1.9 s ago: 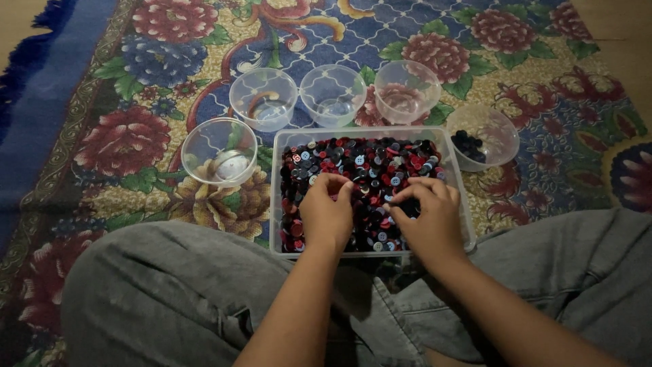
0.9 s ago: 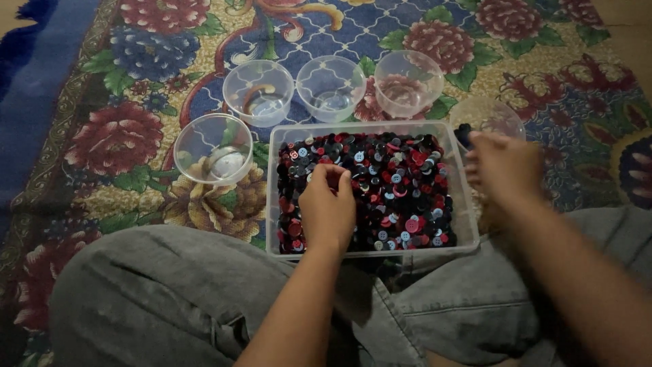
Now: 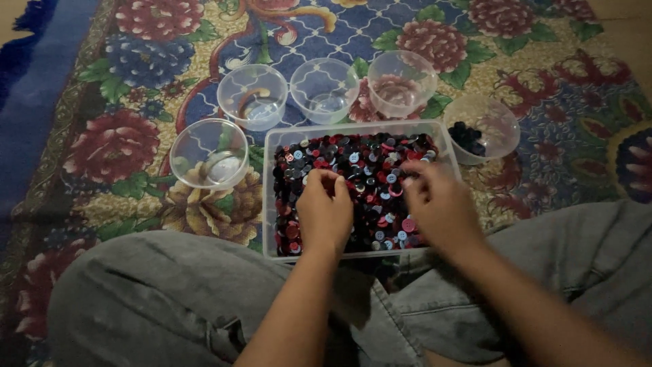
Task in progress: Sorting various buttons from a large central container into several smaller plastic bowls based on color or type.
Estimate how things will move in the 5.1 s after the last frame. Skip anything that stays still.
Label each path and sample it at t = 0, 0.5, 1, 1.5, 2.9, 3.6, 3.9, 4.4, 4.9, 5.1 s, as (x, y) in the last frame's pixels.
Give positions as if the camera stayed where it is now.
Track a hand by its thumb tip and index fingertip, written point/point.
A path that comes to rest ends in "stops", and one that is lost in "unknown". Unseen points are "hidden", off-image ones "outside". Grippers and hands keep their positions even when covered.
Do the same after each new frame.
small black button: hidden hidden hidden hidden (393, 178) (426, 165) (467, 138) hidden hidden hidden
small black button: hidden hidden hidden hidden hidden (364, 185) (361, 179) (389, 184) hidden hidden
left hand: (339, 180)/(338, 183) (422, 164)/(421, 162) (410, 160)/(403, 152) (350, 200)/(351, 197) (377, 186)/(370, 177) (364, 189)/(359, 187) (356, 185)/(354, 183) (384, 190)/(380, 188) (398, 179)/(396, 182) (425, 148)/(427, 152)
right hand: (412, 180)/(405, 169) (416, 222)/(402, 210) (401, 223)/(399, 210) (402, 205)/(392, 202) (402, 183)/(398, 185) (435, 168)/(429, 168) (472, 141)/(476, 128) (398, 194)/(396, 179) (466, 165)/(471, 143) (434, 195)/(434, 177)

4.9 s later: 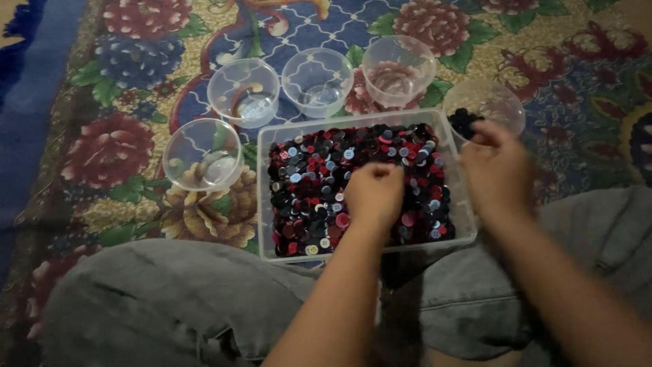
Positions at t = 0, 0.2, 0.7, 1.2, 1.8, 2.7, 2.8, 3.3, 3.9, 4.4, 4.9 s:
left hand: (396, 172)/(395, 175) (423, 139)/(427, 143) (395, 165)/(400, 147) (329, 207)/(343, 199) (354, 218)/(351, 208) (361, 206)/(352, 197) (367, 208)/(354, 198) (377, 220)/(363, 214) (370, 213)/(360, 212) (364, 220)/(351, 205) (364, 217)/(356, 204)
right hand: (468, 155)/(474, 131) (435, 187)/(435, 169) (410, 199)/(403, 201) (399, 210)/(394, 200) (389, 218)/(395, 200) (389, 212)/(392, 202) (389, 211)/(392, 202) (397, 213)/(399, 207) (388, 220)/(383, 209) (393, 225)/(397, 199) (395, 213)/(398, 205)

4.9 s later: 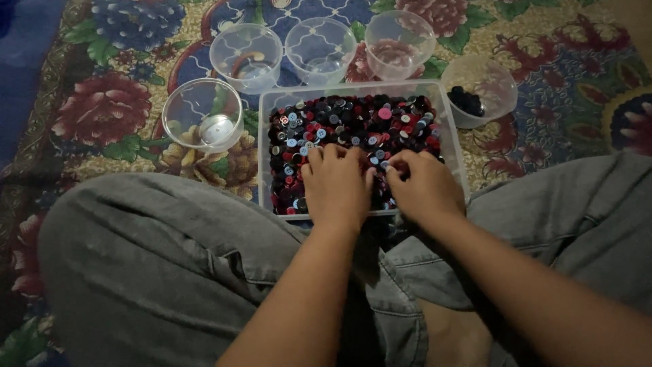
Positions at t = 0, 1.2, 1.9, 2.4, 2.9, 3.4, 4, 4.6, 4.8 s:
small black button: hidden hidden (405, 153) (405, 158) (475, 109) hidden hidden hidden hidden
small black button: hidden hidden (383, 158) (383, 160) (388, 151) (460, 93) hidden hidden hidden
left hand: (365, 173)/(358, 162) (376, 180)/(372, 177) (384, 164)/(380, 157) (381, 166)/(381, 161) (387, 156)/(385, 156) (454, 94)/(450, 95) (357, 165)/(363, 161) (330, 136)/(330, 138) (334, 144)/(334, 145)
right hand: (392, 172)/(394, 168) (402, 171)/(401, 162) (413, 155)/(409, 151) (409, 157)/(408, 157) (481, 113)/(476, 109) (424, 182)/(423, 180) (410, 176)/(406, 170) (401, 169)/(397, 162) (396, 166)/(395, 155)

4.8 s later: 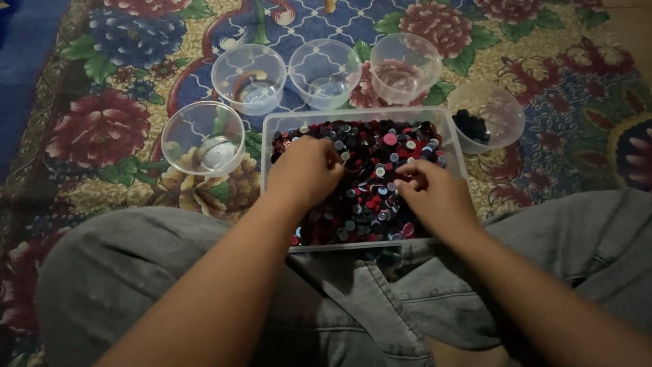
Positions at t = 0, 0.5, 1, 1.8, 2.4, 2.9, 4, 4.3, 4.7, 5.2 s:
small black button: hidden hidden hidden hidden (431, 160) (495, 127) hidden hidden hidden hidden
left hand: (336, 166)/(336, 166) (349, 181)/(344, 176) (359, 167)/(357, 165) (360, 177)/(359, 172) (369, 186)/(366, 180) (367, 163)/(370, 155) (381, 179)/(385, 173) (393, 167)/(392, 166) (387, 173)/(384, 167) (345, 170)/(313, 129)
right hand: (400, 189)/(400, 177) (397, 190)/(400, 185) (424, 159)/(431, 163) (404, 162)/(398, 155) (439, 165)/(445, 161) (502, 129)/(504, 133) (436, 157)/(429, 151) (416, 173)/(413, 163) (405, 172)/(409, 167) (498, 126)/(489, 126)

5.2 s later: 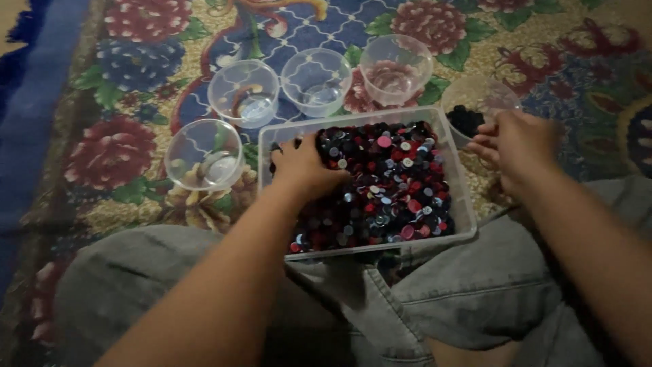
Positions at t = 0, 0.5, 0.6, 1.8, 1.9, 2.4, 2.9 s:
small black button: hidden hidden hidden hidden (376, 171) (396, 177) (490, 110)
left hand: (343, 176)/(310, 137) (348, 216)/(353, 193) (330, 207)/(329, 194) (369, 179)/(367, 180) (369, 173)/(372, 178) (383, 181)/(387, 179) (366, 172)/(366, 159)
right hand: (498, 121)/(489, 121) (399, 174)/(394, 160) (400, 185)/(396, 172) (410, 181)/(403, 179) (409, 179)/(402, 176) (406, 182)/(407, 176) (497, 114)/(494, 112)

